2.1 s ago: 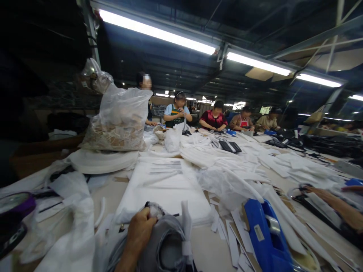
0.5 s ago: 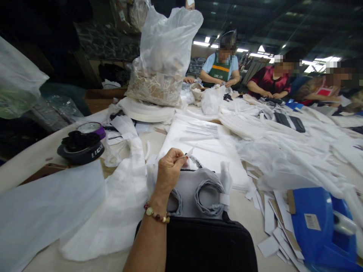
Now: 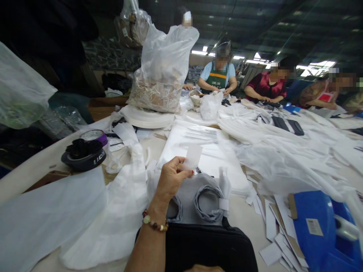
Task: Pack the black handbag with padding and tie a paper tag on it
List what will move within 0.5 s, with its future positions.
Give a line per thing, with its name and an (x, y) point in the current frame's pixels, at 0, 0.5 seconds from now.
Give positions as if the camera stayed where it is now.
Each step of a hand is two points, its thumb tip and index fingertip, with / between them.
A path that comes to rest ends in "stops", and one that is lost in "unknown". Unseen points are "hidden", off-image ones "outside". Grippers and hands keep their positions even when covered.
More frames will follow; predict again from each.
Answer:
small white paper piece: (193, 157) (193, 170)
left hand: (194, 171)/(190, 164) (195, 174)/(196, 178)

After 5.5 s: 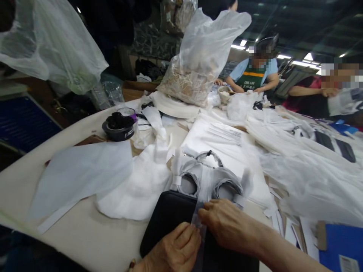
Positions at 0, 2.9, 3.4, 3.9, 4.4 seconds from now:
left hand: (190, 249)/(200, 242) (192, 262)/(198, 244) (193, 259)/(197, 242) (193, 261)/(196, 246) (171, 193)/(168, 184)
right hand: (212, 221)/(204, 228) (235, 270)/outside (203, 215)/(203, 216) (212, 212)/(203, 210) unknown

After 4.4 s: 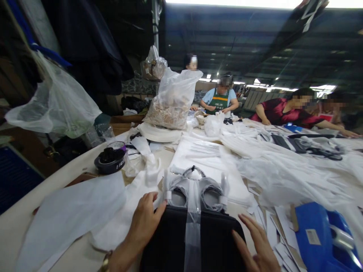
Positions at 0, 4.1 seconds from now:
translucent white padding strip: (193, 223) (199, 202)

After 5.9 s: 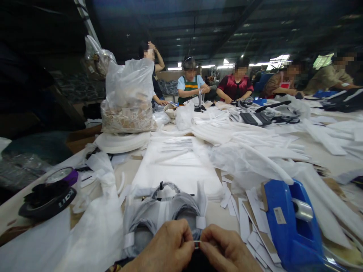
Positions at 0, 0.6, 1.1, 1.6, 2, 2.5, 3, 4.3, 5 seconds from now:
black handbag with grey straps: (164, 249) (164, 249) (175, 226) (180, 240) stops
brown paper tag with string: hidden hidden hidden hidden (192, 185) (185, 177) (185, 188) (177, 195) (177, 195)
right hand: (200, 248)/(204, 258) (197, 179)/(200, 184) (177, 187)/(179, 190) (188, 194)/(188, 192) (190, 188)/(187, 186) (179, 175)/(179, 175) (183, 189)/(181, 184) (178, 205)/(179, 199) (186, 203)/(178, 206)

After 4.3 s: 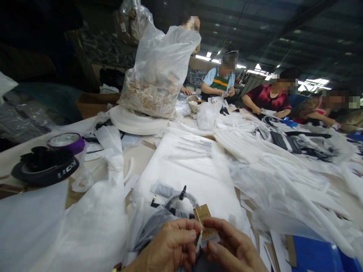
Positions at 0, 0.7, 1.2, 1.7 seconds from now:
brown paper tag with string: (205, 222) (202, 219) (199, 217) (198, 218)
left hand: (200, 234)/(202, 231) (182, 229)/(194, 229) (187, 240)/(199, 230) (189, 218)/(190, 231)
right hand: (211, 244)/(204, 226) (211, 233)/(200, 232) (206, 232)/(196, 238) (191, 238)/(189, 240)

